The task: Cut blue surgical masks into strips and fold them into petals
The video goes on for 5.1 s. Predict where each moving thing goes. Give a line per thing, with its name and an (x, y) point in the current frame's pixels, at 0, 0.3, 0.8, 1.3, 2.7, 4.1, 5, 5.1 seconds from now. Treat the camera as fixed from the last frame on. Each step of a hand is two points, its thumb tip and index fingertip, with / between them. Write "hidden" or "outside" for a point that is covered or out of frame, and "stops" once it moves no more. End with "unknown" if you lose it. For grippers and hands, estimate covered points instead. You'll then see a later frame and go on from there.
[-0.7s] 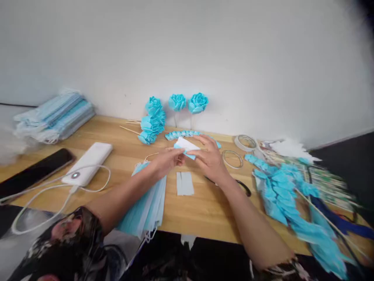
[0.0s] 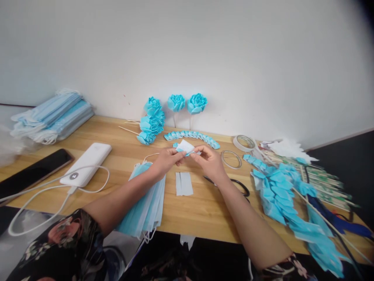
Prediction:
small blue and white mask piece: (186, 147) (187, 148) (189, 148) (190, 149) (192, 163) (191, 155) stops
left hand: (187, 153)/(183, 160) (188, 154)/(183, 161) (189, 153)/(183, 158) (189, 152)/(184, 160) (191, 160)/(188, 167) (189, 156)/(185, 163) (191, 159)/(187, 166) (190, 159)/(187, 166)
right hand: (191, 154)/(193, 154) (192, 153)/(193, 147) (190, 155)/(188, 146) (189, 155)/(189, 152) (193, 153)/(194, 155) (201, 146)/(200, 147) (191, 156)/(190, 145) (191, 155)/(190, 147)

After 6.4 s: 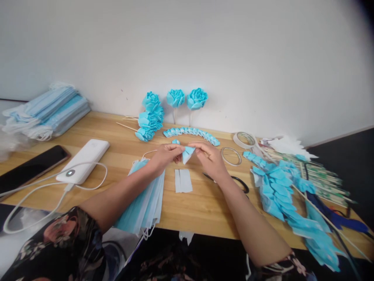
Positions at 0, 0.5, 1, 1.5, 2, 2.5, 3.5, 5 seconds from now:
right hand: (197, 150)/(188, 147) (200, 143)/(196, 151) (191, 149)/(195, 155) (191, 149)/(194, 154) (195, 145)/(195, 139) (190, 149)/(192, 153) (191, 150)/(192, 154) (189, 150)/(189, 155)

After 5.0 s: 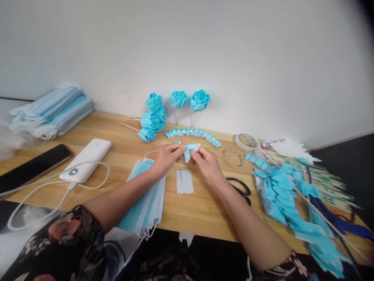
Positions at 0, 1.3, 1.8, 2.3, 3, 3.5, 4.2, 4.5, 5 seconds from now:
right hand: (190, 151)/(191, 157) (190, 153)/(189, 158) (188, 154)/(190, 158) (196, 147)/(199, 157) (193, 151)/(196, 159) (192, 151)/(193, 155) (197, 152)/(191, 146) (193, 156)/(186, 153) (190, 154)/(191, 156)

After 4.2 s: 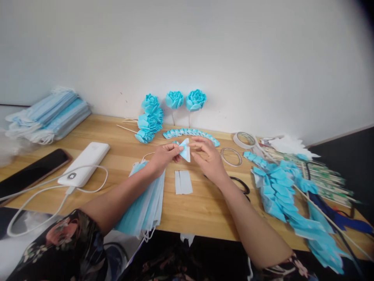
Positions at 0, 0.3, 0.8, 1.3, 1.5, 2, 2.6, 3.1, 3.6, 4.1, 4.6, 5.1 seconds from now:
left hand: (185, 147)/(180, 156) (186, 147)/(180, 156) (188, 149)/(183, 156) (189, 151)/(183, 156) (190, 151)/(184, 157) stops
right hand: (194, 152)/(188, 147) (191, 156)/(184, 154) (187, 154)/(189, 156) (187, 153)/(188, 146) (188, 153)/(190, 155) (190, 151)/(189, 154) (190, 153)/(190, 153) (193, 153)/(186, 154) (194, 153)/(185, 154) (197, 146)/(190, 149) (191, 151)/(193, 155) (191, 151)/(193, 155)

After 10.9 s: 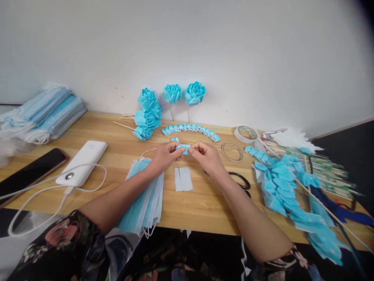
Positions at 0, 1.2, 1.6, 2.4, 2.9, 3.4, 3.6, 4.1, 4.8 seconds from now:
thin white tape strip: hidden hidden hidden hidden hidden (216, 167) (197, 152) (189, 152) hidden
right hand: (189, 149)/(191, 154) (192, 147)/(194, 153) (189, 150)/(191, 155) (220, 182)/(216, 179) (221, 179)/(217, 181) (219, 170)/(218, 172) (204, 155)/(197, 154) (197, 154)/(189, 152) (194, 154)/(189, 155)

